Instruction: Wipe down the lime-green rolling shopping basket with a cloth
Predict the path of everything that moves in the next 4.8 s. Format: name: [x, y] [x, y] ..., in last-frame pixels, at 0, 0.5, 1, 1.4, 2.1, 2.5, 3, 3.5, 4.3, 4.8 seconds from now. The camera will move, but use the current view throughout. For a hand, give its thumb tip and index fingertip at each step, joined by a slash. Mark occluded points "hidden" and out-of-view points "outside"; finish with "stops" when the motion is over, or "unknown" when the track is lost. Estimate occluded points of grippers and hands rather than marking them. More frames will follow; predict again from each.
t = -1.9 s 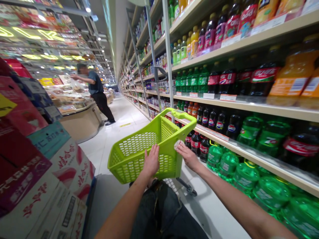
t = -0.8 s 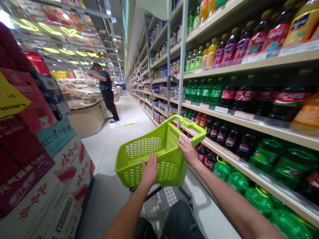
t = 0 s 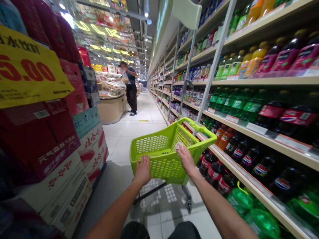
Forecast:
lime-green rolling shopping basket: [165, 153] [167, 149] [167, 147] [171, 146] stops
small white cloth: [178, 147] [165, 150] [171, 157] [171, 163] [176, 162] [179, 162] [174, 172] [180, 167] [193, 168] [175, 166]
left hand: [146, 174]/[148, 157] [148, 176]/[148, 159] [155, 181]/[160, 164] [157, 176]/[162, 163] [154, 173]/[162, 163] [155, 173]/[163, 164] [155, 173]/[163, 164] [162, 176]/[169, 166] [161, 178]/[168, 165] [153, 180]/[160, 165]
right hand: [179, 154]/[173, 151] [167, 157]/[163, 154] [173, 167]/[166, 161] [171, 171]/[165, 164] [176, 169]/[171, 164] [177, 172]/[172, 166] [174, 182]/[170, 175] [180, 181]/[175, 175] [193, 179]/[188, 171] [177, 182]/[172, 175]

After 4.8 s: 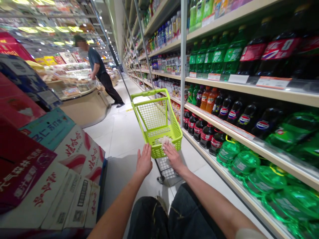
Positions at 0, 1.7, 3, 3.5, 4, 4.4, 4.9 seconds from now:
small white cloth: [165, 142] [168, 140] [168, 140] [162, 143] [166, 140] [177, 137] [188, 133]
left hand: [146, 162]/[151, 146] [150, 158]/[154, 145] [151, 160]/[154, 146] [152, 159]/[156, 146] [152, 158]/[156, 145] [151, 153]/[155, 145] [164, 156]/[169, 143]
right hand: [170, 156]/[164, 151] [170, 144]/[164, 141] [169, 148]/[163, 143] [167, 150]/[161, 146] [171, 148]/[164, 144] [177, 146]/[171, 140] [187, 142]/[180, 138]

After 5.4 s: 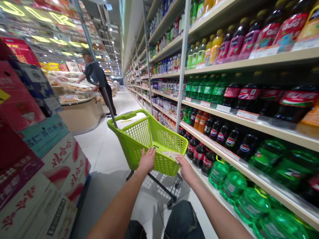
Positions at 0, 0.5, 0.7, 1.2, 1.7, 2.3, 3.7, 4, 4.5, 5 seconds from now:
lime-green rolling shopping basket: [152, 143] [148, 147] [147, 148] [145, 149] [143, 151] [145, 150] [144, 149] [144, 149] [142, 149] [142, 150]
small white cloth: [177, 157] [180, 152] [166, 149] [155, 148] [126, 147] [124, 164] [163, 154] [169, 161] [176, 153] [185, 152]
left hand: [150, 162]/[156, 151] [141, 158]/[145, 146] [143, 161]/[148, 148] [138, 163]/[144, 150] [115, 160]/[119, 147] [101, 166]/[104, 149] [150, 163]/[156, 153] [155, 164]/[160, 154] [162, 164]/[167, 154] [165, 165]/[170, 155]
right hand: [182, 164]/[175, 158] [180, 159]/[174, 152] [169, 157]/[163, 151] [161, 154]/[154, 150] [131, 155]/[123, 150] [120, 174]/[115, 171] [166, 164]/[160, 161] [171, 166]/[164, 162] [180, 163]/[174, 158] [188, 159]/[182, 154]

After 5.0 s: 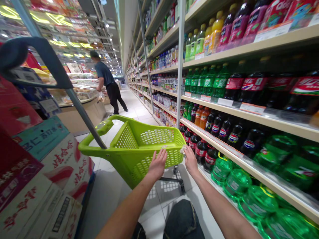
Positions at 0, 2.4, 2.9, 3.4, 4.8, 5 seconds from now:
small white cloth: [184, 150] [109, 153] [115, 156] hidden [177, 143] [157, 146]
right hand: [187, 157]/[181, 152] [112, 168]/[103, 165] [115, 167]/[108, 165] unknown

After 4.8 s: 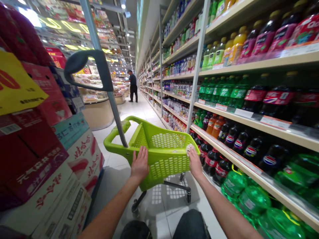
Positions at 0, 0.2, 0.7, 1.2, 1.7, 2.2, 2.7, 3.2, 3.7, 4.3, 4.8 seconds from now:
lime-green rolling shopping basket: [156, 151] [156, 151] [159, 150] [160, 149] [160, 147] [158, 144] [153, 143] [146, 149] [150, 153] [149, 150] [150, 148]
small white cloth: [190, 149] [170, 150] [151, 147] [129, 118] [148, 141] [154, 164] [153, 141] [147, 144] [161, 140] [161, 136] [138, 138]
left hand: [147, 163]/[148, 149] [151, 164]/[150, 150] [124, 155]/[122, 142] [126, 160]/[125, 144] [134, 159]/[133, 144] [132, 153]/[132, 143] [139, 154]/[138, 145] [144, 152]/[145, 144] [151, 151]/[151, 141] [161, 142]/[161, 134] [142, 143]/[144, 137]
right hand: [188, 158]/[182, 151] [175, 159]/[167, 152] [154, 156]/[147, 148] [132, 134]/[121, 129] [151, 149]/[144, 143] [153, 169]/[147, 163] [155, 156]/[149, 149] [155, 152]/[146, 148] [166, 151]/[159, 146] [163, 138]/[164, 125] [167, 142]/[167, 131]

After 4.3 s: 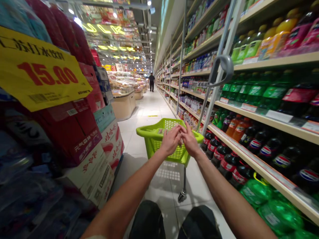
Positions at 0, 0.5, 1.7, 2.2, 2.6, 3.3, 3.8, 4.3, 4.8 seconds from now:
small white cloth: [180, 130] [159, 129] [164, 131] [171, 131] [176, 133] [180, 133] [175, 134] [171, 133] [166, 131]
left hand: [180, 136]/[180, 128] [162, 134]/[163, 129] [165, 136]/[169, 131] [172, 137]/[176, 132] [175, 138]/[179, 134] [175, 140]/[180, 136] [169, 140]/[174, 135] [167, 140]/[171, 135] [168, 136]/[171, 131]
right hand: [182, 132]/[184, 120] [185, 136]/[186, 127] [188, 141]/[189, 131] [194, 140]/[198, 129] [200, 138]/[202, 128] [190, 137]/[192, 127] [187, 138]/[187, 128] stops

